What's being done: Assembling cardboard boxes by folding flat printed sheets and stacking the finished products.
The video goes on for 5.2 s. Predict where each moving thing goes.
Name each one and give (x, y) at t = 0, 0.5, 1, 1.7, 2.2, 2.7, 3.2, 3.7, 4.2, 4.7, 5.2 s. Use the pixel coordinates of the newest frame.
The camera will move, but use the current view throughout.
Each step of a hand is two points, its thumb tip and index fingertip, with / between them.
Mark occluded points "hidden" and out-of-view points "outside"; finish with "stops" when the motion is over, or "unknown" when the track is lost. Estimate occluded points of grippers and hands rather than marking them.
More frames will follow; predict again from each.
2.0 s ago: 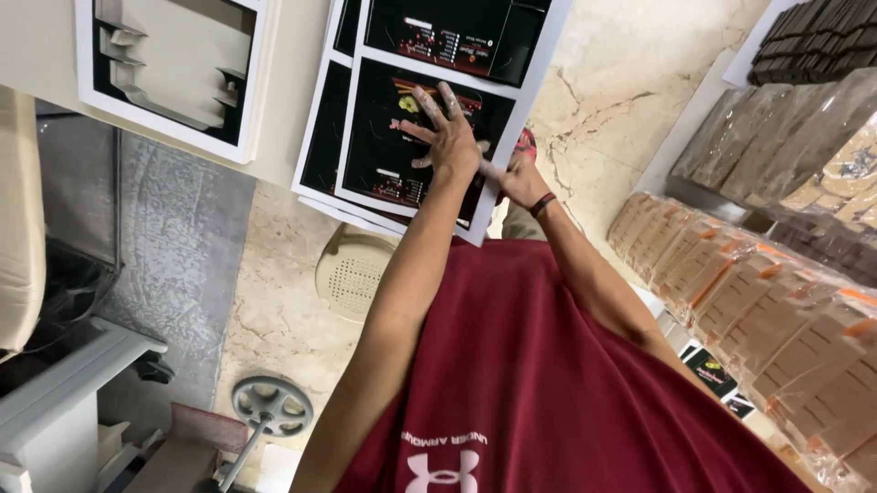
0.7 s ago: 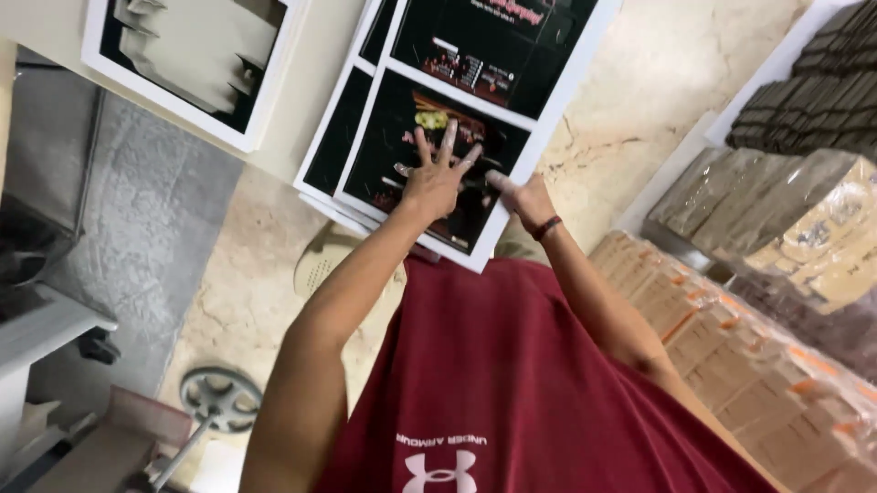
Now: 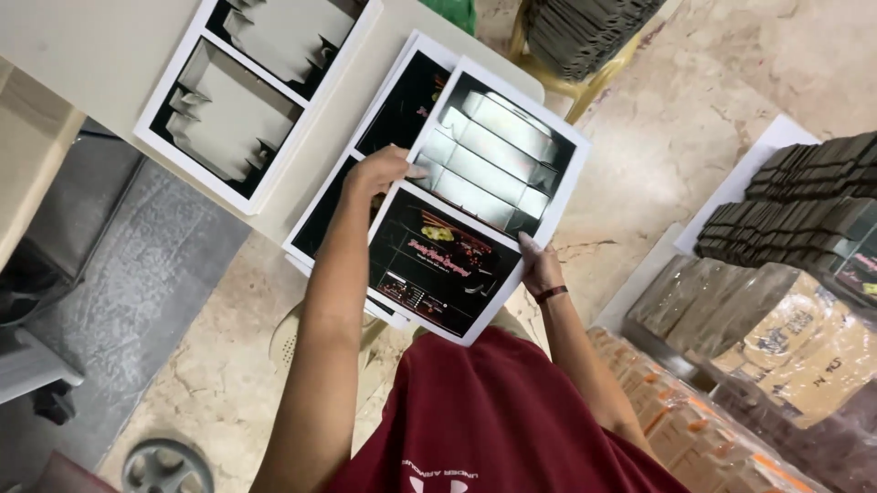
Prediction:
white-bordered die-cut sheet bundle: (463, 216) (412, 205) (402, 214) (403, 188) (401, 191) (412, 190) (404, 184) (406, 188) (404, 194) (404, 205) (405, 203)
left hand: (423, 168)/(413, 156) (395, 280)/(392, 270) (468, 278)/(474, 263) (490, 137)/(448, 117) (488, 192)/(467, 129) (462, 178)/(487, 133) (465, 188)/(486, 142) (465, 172)/(478, 142) (433, 237)/(381, 204) (441, 242)/(386, 205) (418, 286)/(410, 224)
right hand: (520, 234)/(520, 230) (386, 108)/(391, 95) (533, 163)/(564, 162) (536, 170)/(539, 163) (484, 196)/(485, 206) (486, 180)/(495, 211) (477, 180)/(487, 200) (467, 179)/(469, 193) (456, 229)/(452, 234) (452, 242)/(467, 259) (425, 280)/(438, 305)

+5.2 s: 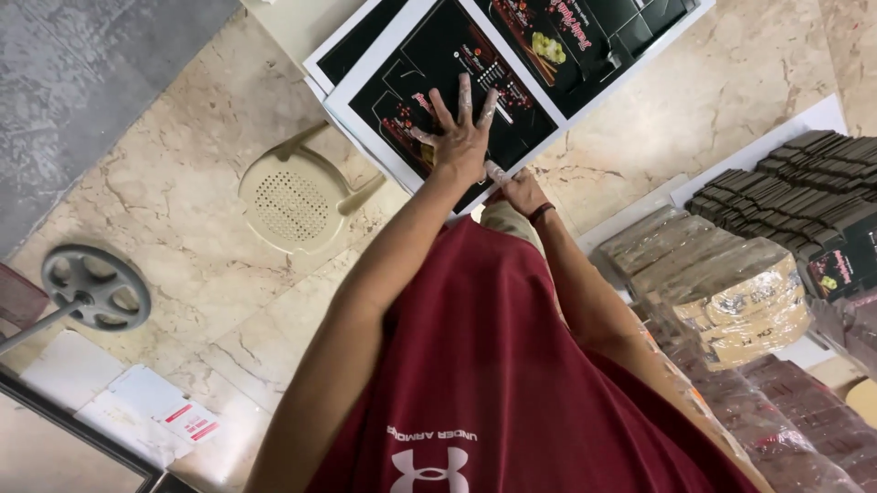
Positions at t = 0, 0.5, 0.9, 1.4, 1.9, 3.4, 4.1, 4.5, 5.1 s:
white-bordered die-cut sheet bundle: (511, 58) (512, 57) (520, 52) (514, 59) (519, 56) outside outside stops
bunch of black printed box blanks: hidden hidden hidden hidden hidden outside (509, 11) (537, 42) (525, 39)
left hand: (474, 169)/(493, 89) (473, 155)/(496, 89) (430, 185)/(390, 151) (438, 168)/(403, 188) (420, 180)/(396, 188) outside (365, 43)/(289, 28) (440, 102)/(379, 108) (393, 154)/(380, 143)
right hand: (486, 165)/(487, 197) (482, 165)/(482, 192) (632, 121)/(645, 115) outside outside outside outside outside outside

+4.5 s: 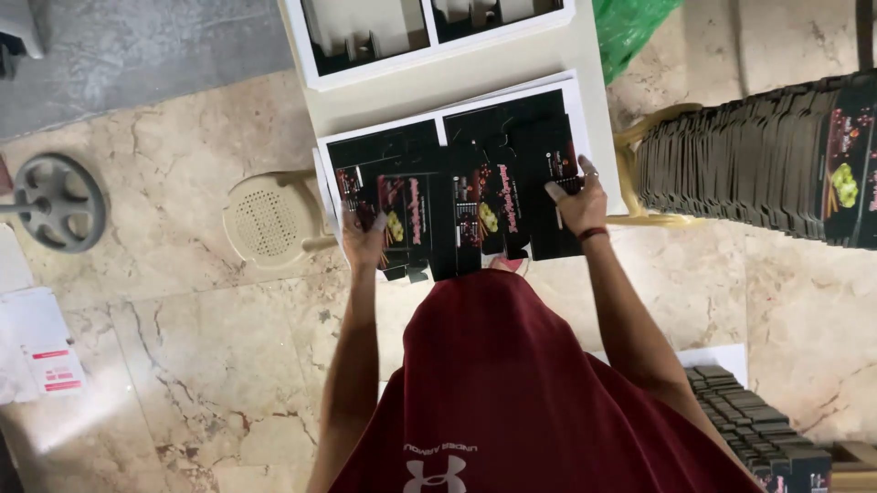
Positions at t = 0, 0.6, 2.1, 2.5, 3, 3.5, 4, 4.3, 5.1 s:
bunch of black printed box blanks: (473, 208) (459, 204) (355, 238) (385, 246) (375, 255) (378, 246) (410, 229) (590, 235) outside
left hand: (387, 215)/(343, 196) (341, 231)/(338, 218) (322, 243)/(303, 203) (335, 249)/(328, 228) (308, 254)/(286, 224) (313, 256)/(294, 225) (353, 216)/(351, 198) (571, 166)/(577, 142) outside/(864, 51)
right hand: (551, 186)/(584, 156) (495, 189)/(514, 199) (377, 250)/(383, 235) (447, 252)/(454, 211) (429, 260)/(445, 221) (430, 259)/(447, 222) (485, 256)/(485, 242) (661, 277)/(671, 266) outside

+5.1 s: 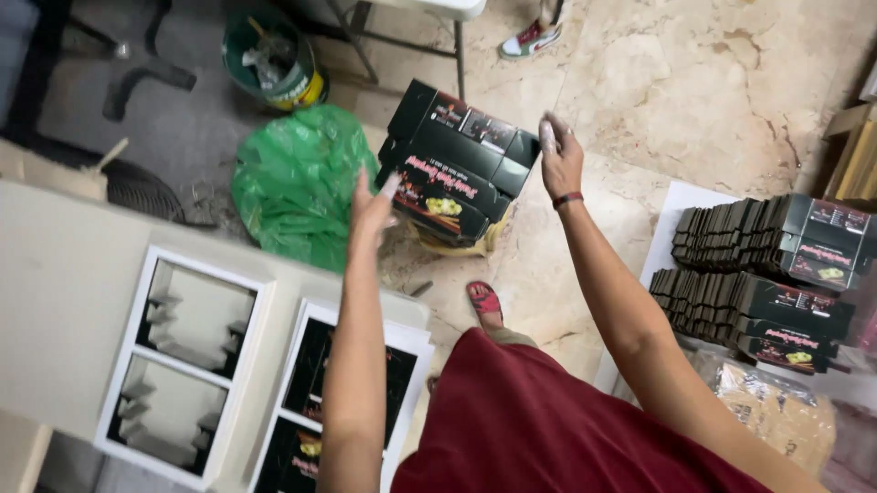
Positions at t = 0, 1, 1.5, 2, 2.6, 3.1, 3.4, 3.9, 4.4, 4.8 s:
bunch of black printed box blanks: (456, 162) (434, 212) stops
left hand: (397, 173)/(363, 169) outside outside/(244, 491) (273, 487)/(270, 486) outside outside outside/(263, 485) (272, 488)/(271, 484) stops
right hand: (544, 122)/(548, 111) (417, 350)/(419, 343) (416, 347)/(423, 334) (421, 345)/(428, 331) (424, 346)/(430, 333) (420, 354)/(426, 339) (421, 352)/(429, 338) (417, 357)/(426, 343) stops

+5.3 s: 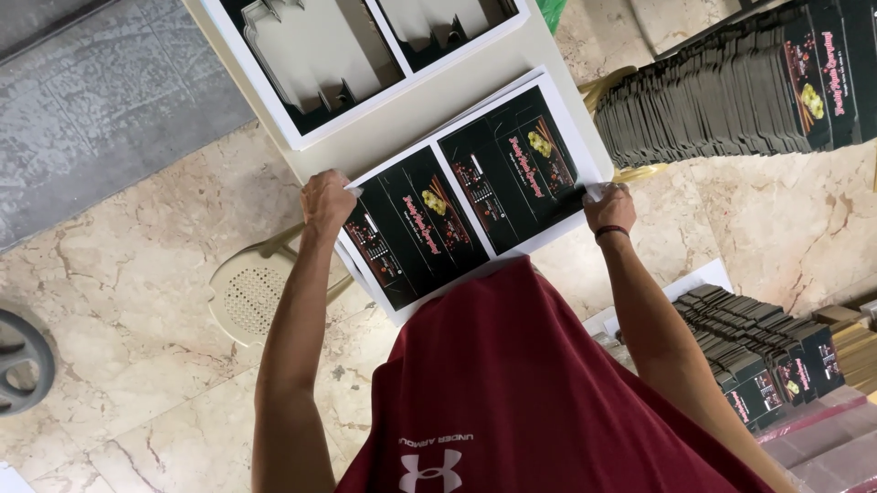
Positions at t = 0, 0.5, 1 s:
left hand: (356, 191)/(349, 188) (380, 218)/(376, 212) (324, 206)/(352, 216)

